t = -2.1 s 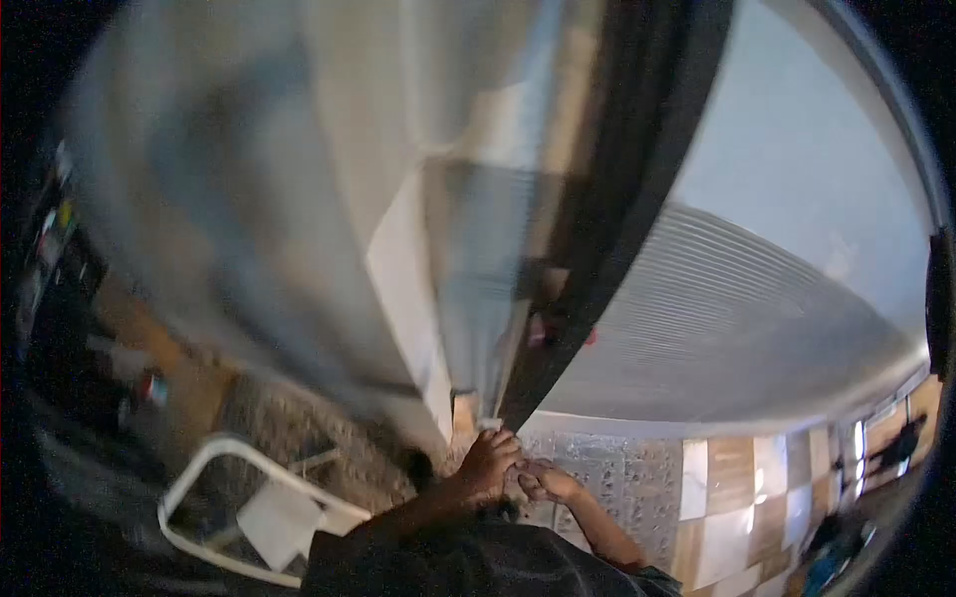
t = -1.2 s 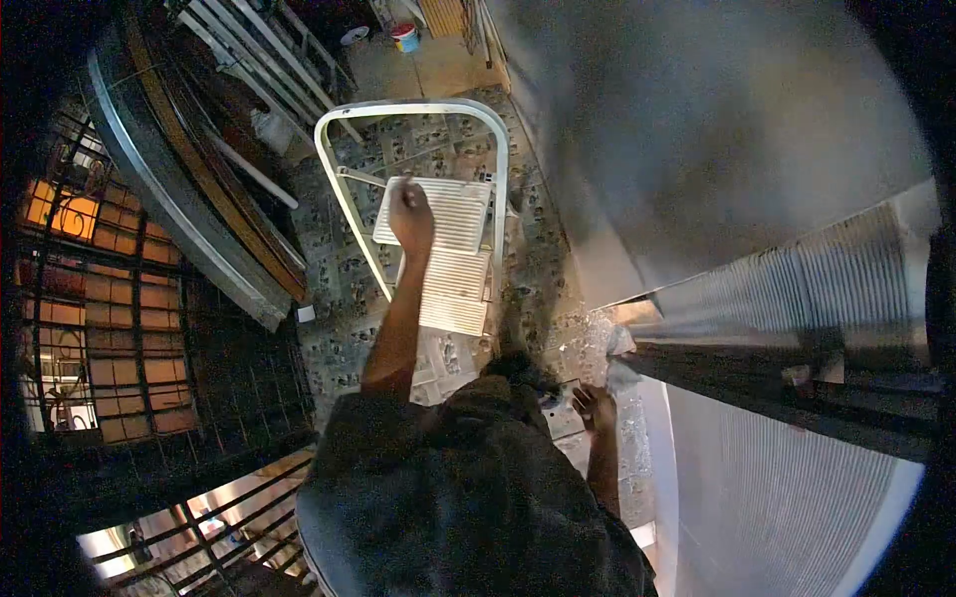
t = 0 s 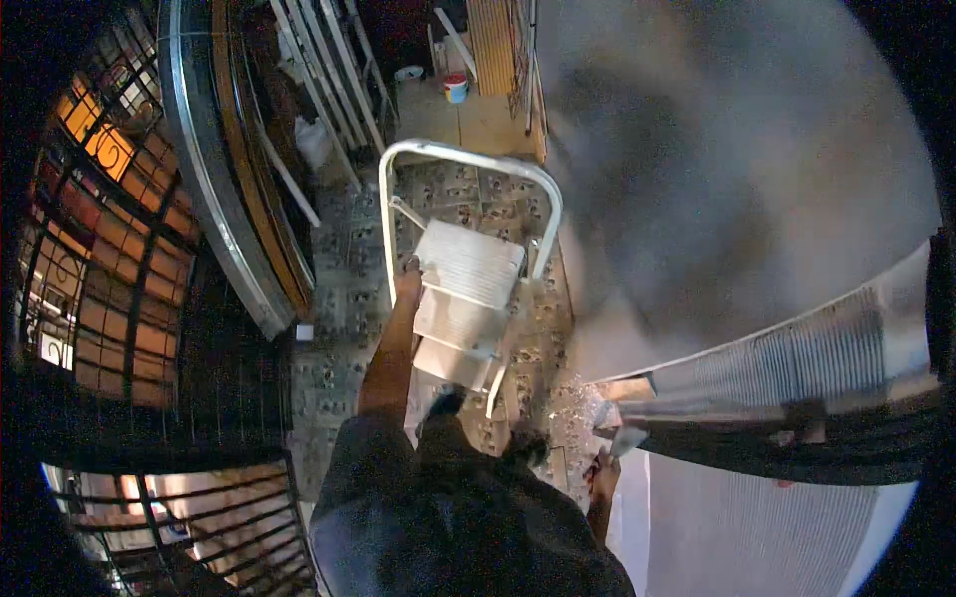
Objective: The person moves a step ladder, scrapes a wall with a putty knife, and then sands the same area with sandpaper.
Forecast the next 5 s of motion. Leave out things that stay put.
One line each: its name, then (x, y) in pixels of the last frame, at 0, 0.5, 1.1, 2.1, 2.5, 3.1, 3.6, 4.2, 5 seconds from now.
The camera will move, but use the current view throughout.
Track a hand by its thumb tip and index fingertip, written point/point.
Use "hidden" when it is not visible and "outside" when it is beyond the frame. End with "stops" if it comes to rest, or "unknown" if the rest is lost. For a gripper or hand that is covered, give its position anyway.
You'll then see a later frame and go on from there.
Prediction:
white step ladder: (465, 279) (469, 283) (464, 287) (463, 293) (463, 297) (460, 306) (485, 333) (483, 363) (487, 396)
metal putty knife with wooden handle: (618, 449) (514, 446) (470, 522) (439, 314) (438, 319) (443, 326) (492, 365) (518, 388) (531, 423)
left hand: (413, 257)/(415, 259) (395, 199)/(392, 189) (397, 205)/(395, 211) (383, 172)/(395, 162) (410, 182)/(415, 179) (397, 166)/(404, 160) (384, 202)/(378, 208) (370, 332)/(368, 333) (419, 459)/(406, 444)
right hand: (601, 450)/(605, 447) (488, 448)/(486, 453) (442, 510)/(454, 510) (445, 318)/(445, 318) (422, 296)/(423, 302) (436, 304)/(427, 309) (463, 342)/(459, 355) (491, 384)/(486, 407) (491, 436)/(496, 420)

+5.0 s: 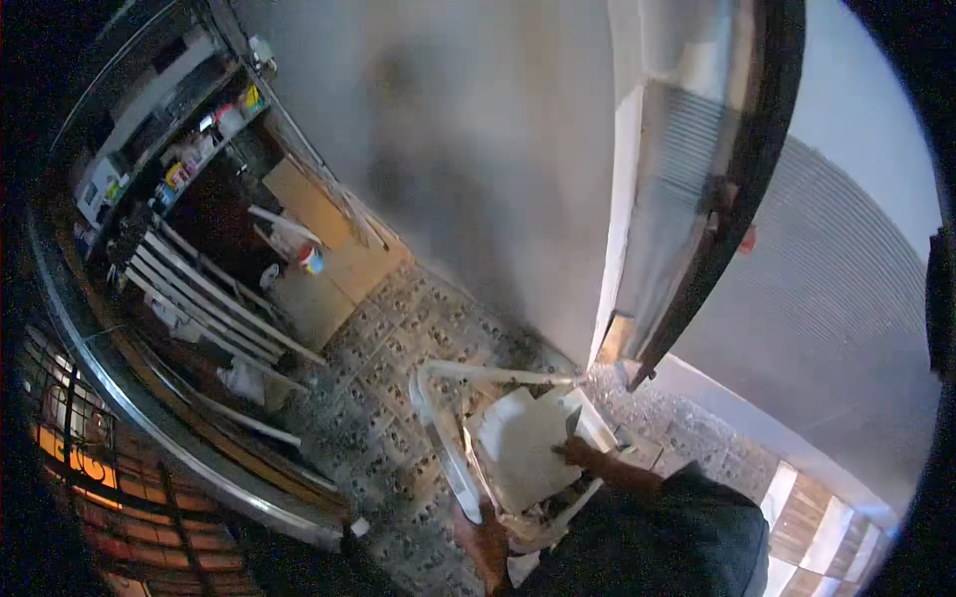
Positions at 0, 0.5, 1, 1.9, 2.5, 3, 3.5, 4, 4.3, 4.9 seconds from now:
white step ladder: (529, 445) (522, 446) (508, 456) (495, 454) (495, 454) hidden hidden hidden hidden hidden
metal putty knife with wooden handle: (572, 427) (623, 421) (683, 384) (730, 349) (664, 182) (713, 92) (728, 39) (727, 45) (730, 45) (725, 25)
left hand: (486, 494)/(471, 496) (479, 495)/(443, 494) (459, 458)/(422, 462) (436, 476)/(416, 470) (419, 312)/(404, 310) (608, 247)/(612, 238) (724, 41)/(725, 20) (733, 46)/(739, 38) (735, 41)/(736, 33) (729, 13)/(732, 14)
right hand: (555, 464)/(548, 450) (616, 437)/(605, 445) (685, 417)/(683, 414) (732, 360)/(720, 376) (675, 201)/(667, 200) (720, 102)/(718, 103) (737, 60)/(728, 65) (732, 60)/(721, 69) (728, 61)/(721, 65) (723, 43)/(717, 48)

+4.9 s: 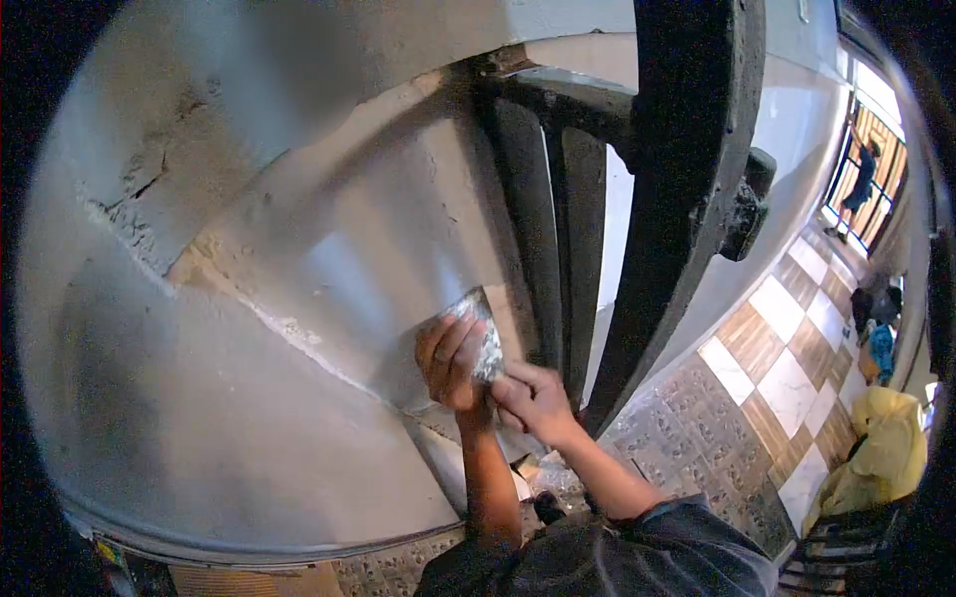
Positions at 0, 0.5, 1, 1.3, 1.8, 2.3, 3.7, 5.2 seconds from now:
metal putty knife with wooden handle: (481, 346) (498, 341) (494, 319) (498, 349) (500, 345) (500, 352) (502, 345) (665, 482)
left hand: (489, 348)/(481, 326) (501, 329)/(501, 326) (491, 321)/(489, 315) (504, 341)/(506, 338) (502, 340)/(499, 340) (511, 339)/(502, 343) (503, 324)/(500, 333) (693, 494)/(705, 488)
right hand: (497, 380)/(486, 377) (517, 366)/(501, 379) (513, 345)/(502, 368) (514, 371)/(508, 390) (516, 372)/(508, 388) (515, 374)/(501, 382) (512, 366)/(514, 388) (692, 452)/(688, 455)

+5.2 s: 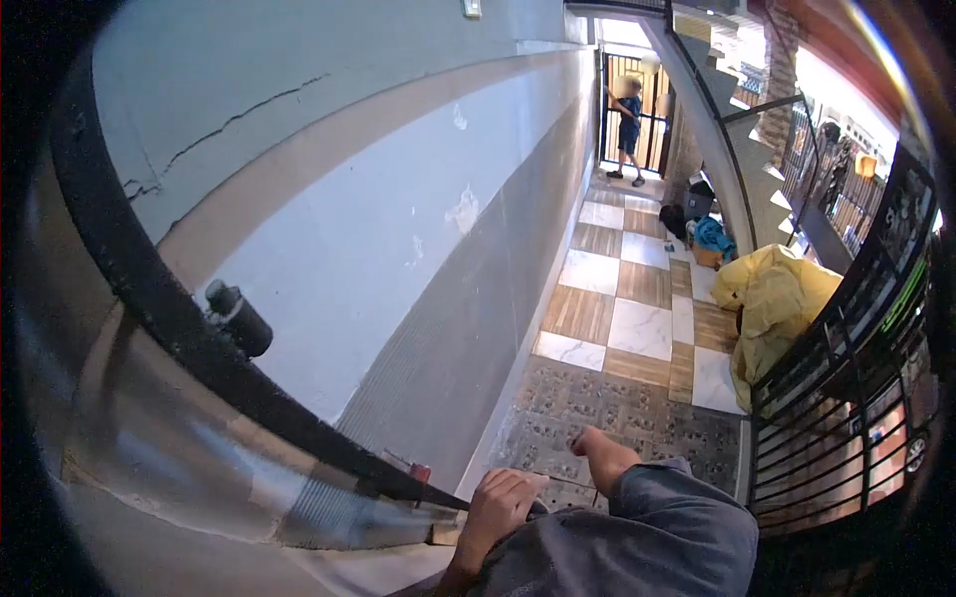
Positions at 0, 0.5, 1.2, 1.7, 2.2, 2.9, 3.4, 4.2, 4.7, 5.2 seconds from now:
metal putty knife with wooden handle: (556, 478) (525, 467) (512, 377) (452, 451) (421, 510) (394, 502) (387, 501) (319, 522) (340, 506) (335, 508)
left hand: (536, 489)/(543, 478) (500, 477)/(502, 469) (420, 518)/(412, 511) (421, 520)/(416, 514) (436, 531)/(424, 522) (412, 530)/(401, 515) (404, 528)/(403, 523) (350, 552)/(352, 534) (362, 538)/(372, 523) (363, 537)/(371, 526)
right hand: (562, 441)/(560, 445) (528, 469)/(527, 473) (507, 394)/(508, 392) (453, 475)/(441, 476) (571, 576)/(587, 563) outside outside/(688, 583) (380, 542)/(368, 532) (393, 481)/(343, 498) (363, 490)/(328, 503)

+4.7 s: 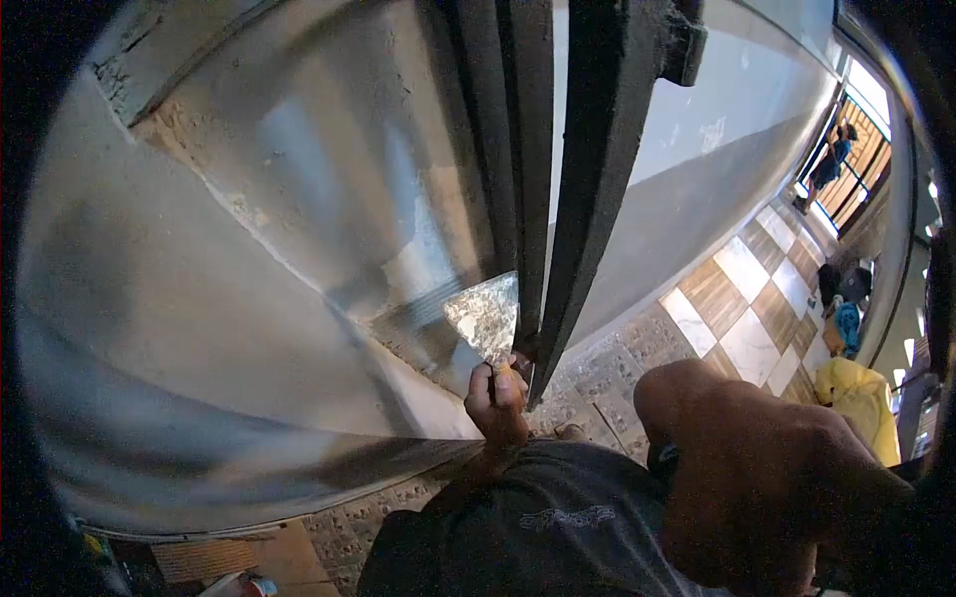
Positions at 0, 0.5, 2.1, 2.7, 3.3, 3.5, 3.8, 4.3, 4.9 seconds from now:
metal putty knife with wooden handle: (490, 325) (480, 325) (452, 333) (486, 304) (463, 245) (452, 221) (450, 217) (448, 205) (444, 197)
left hand: (497, 372)/(507, 361) (496, 371)/(502, 363) (470, 372)/(476, 371) (474, 354)/(476, 350) (457, 306)/(455, 305) (455, 287)/(443, 280) (451, 282)/(435, 272) (451, 271)/(432, 260) (445, 276)/(431, 259)
right hand: (775, 309)/(686, 304) (726, 305)/(646, 303) (570, 423)/(571, 387) (477, 322)/(465, 313) (462, 248)/(456, 251) (453, 227)/(448, 228) (453, 221)/(445, 224) (450, 207)/(440, 208) (447, 204)/(437, 208)

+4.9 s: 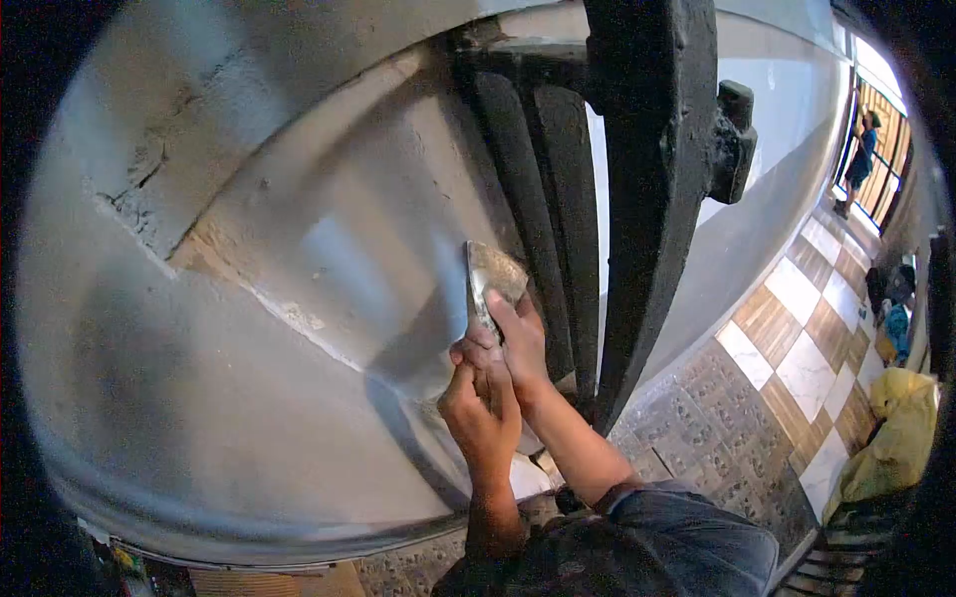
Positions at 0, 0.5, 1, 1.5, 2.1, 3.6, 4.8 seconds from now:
metal putty knife with wooden handle: (491, 288) (494, 296) (500, 307) (500, 302) (494, 310) (487, 296) (488, 288)
left hand: (497, 369)/(483, 349) (502, 362)/(485, 349) (503, 365)/(495, 358) (521, 378)/(507, 367) (513, 378)/(501, 367) (510, 374)/(499, 356) (507, 366)/(501, 360)

